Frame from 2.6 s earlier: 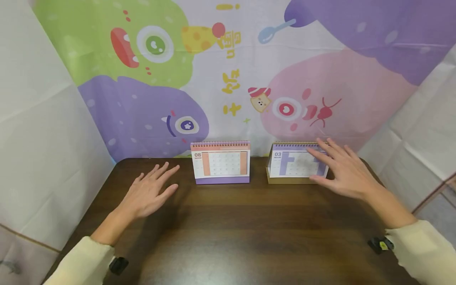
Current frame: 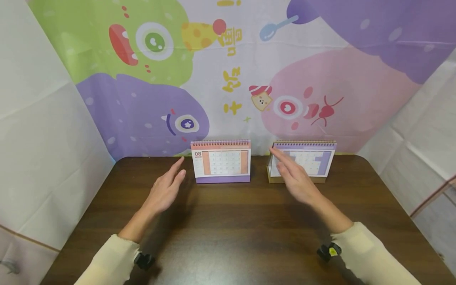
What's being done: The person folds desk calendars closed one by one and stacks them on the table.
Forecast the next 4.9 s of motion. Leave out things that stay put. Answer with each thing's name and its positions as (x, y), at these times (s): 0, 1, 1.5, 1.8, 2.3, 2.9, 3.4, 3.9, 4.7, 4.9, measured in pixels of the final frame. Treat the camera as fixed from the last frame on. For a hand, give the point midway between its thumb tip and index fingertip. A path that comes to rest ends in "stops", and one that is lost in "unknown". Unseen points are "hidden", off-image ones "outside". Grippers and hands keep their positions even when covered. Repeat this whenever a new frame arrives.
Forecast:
left hand: (184, 162) (188, 156) (189, 155) (190, 156) (192, 157) stops
right hand: (269, 155) (257, 153) (255, 150) (254, 149) (251, 146) stops

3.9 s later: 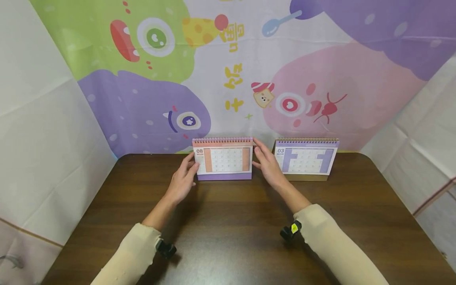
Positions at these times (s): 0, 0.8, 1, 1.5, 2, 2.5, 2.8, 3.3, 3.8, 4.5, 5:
peach and white desk calendar with purple base: (223, 159) (223, 161) (222, 162) (222, 164) (223, 166) (223, 166) (222, 166) (223, 167) (222, 169) stops
right hand: (252, 142) (252, 146) (251, 146) (251, 152) (251, 155) (251, 154) (251, 155) (250, 157) (249, 160) (247, 166) (245, 169)

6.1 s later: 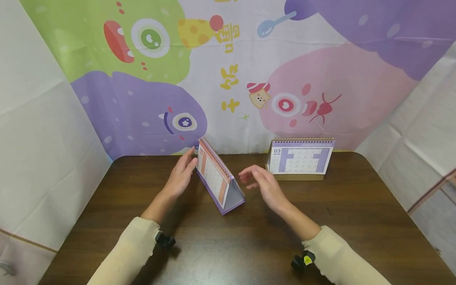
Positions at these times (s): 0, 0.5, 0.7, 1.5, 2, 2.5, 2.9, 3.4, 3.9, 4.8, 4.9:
left hand: (196, 152) (201, 153) (203, 154) (204, 151) (202, 146) stops
right hand: (243, 171) (239, 173) (238, 175) (235, 181) (240, 182) (246, 179) (246, 180) (247, 179) (249, 176) (246, 178) (245, 177)

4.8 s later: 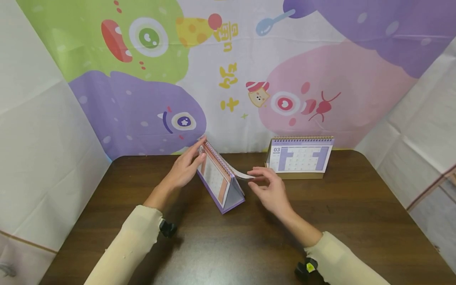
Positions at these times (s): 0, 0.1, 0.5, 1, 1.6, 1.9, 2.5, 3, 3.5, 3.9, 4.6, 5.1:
left hand: (204, 145) (204, 145) (204, 146) (204, 146) (204, 145) (204, 145) (205, 146) (193, 141) (188, 139) (186, 137) (180, 131) (175, 131)
right hand: (246, 177) (245, 176) (244, 177) (249, 166) (258, 155) (258, 153) (255, 148) (245, 152) (236, 160) (231, 163) (227, 168) (223, 175)

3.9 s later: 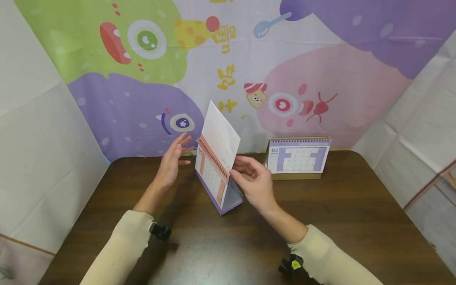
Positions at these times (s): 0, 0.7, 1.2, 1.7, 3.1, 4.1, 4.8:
peach and white desk calendar with purple base: (217, 168) (216, 169) (211, 170) (209, 171) (213, 176) (217, 177) (217, 177)
left hand: (184, 138) (179, 132) (174, 132) (164, 133) (176, 149) (187, 145) (193, 141)
right hand: (230, 164) (226, 169) (221, 176) (220, 181) (222, 183) (235, 174) (241, 172)

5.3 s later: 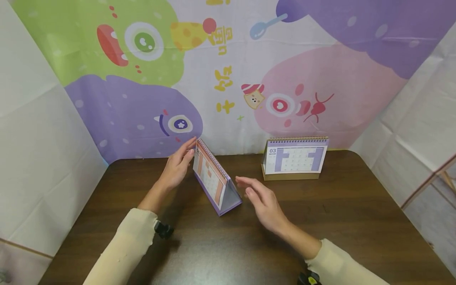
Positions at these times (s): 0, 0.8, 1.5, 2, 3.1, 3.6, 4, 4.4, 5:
right hand: (238, 182) (237, 185) (238, 185) (239, 186) (242, 184) (243, 182) (242, 177) (238, 171) (250, 156)

